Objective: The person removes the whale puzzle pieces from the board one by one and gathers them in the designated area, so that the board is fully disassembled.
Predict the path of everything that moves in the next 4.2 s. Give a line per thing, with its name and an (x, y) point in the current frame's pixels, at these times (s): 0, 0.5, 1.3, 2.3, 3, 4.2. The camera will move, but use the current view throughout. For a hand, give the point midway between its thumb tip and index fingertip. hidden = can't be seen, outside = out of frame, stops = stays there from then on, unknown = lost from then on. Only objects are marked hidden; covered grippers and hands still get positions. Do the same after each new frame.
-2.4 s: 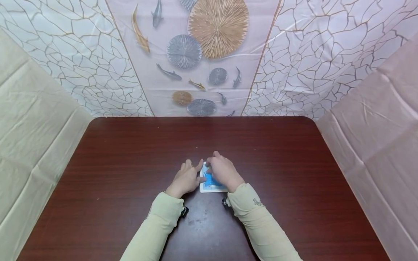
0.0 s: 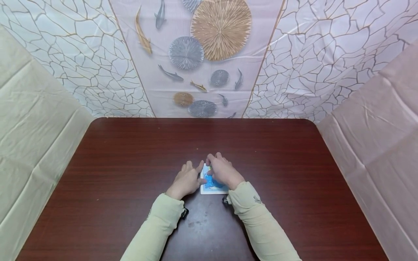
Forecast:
pale blue corner puzzle piece: (206, 169) (207, 169) (207, 169) (228, 161) (246, 167) (246, 169)
right hand: (214, 169) (213, 168) (211, 168) (231, 159) (250, 165) (250, 166)

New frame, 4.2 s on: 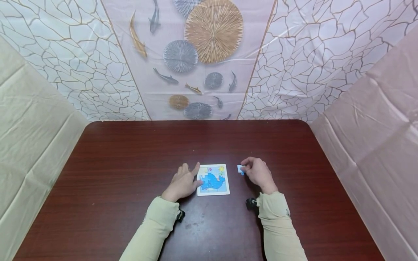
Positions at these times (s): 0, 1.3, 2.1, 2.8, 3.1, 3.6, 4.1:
right hand: (245, 166) (243, 163) (215, 172) stops

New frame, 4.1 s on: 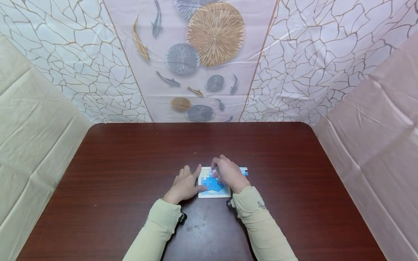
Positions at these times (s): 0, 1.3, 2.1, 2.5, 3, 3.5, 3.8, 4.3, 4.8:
puzzle piece with pink spot: (213, 173) (214, 172) (217, 166) (245, 163) (257, 170) stops
right hand: (219, 173) (217, 172) (220, 166) (247, 161) (262, 166) stops

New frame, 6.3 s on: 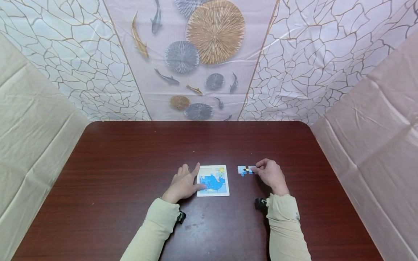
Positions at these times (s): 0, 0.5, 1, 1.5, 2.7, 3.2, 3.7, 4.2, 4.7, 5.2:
puzzle piece with yellow sun: (221, 171) (221, 171) (221, 171) (221, 171) (220, 172) (220, 171) (220, 171) (220, 172) (248, 159) (267, 165)
right hand: (259, 167) (259, 165) (248, 163) (225, 173) (224, 173) (225, 173) (225, 173) (223, 173) (250, 155) (271, 161)

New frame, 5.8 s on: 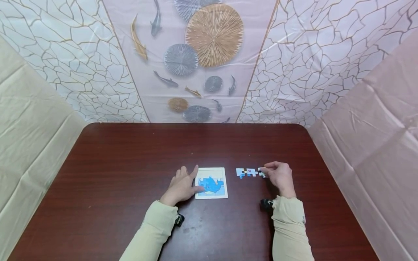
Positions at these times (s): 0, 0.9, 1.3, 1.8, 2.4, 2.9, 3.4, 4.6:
right hand: (266, 168) (265, 168) (265, 168) (266, 169) (263, 165) (223, 173) (208, 180) (210, 181)

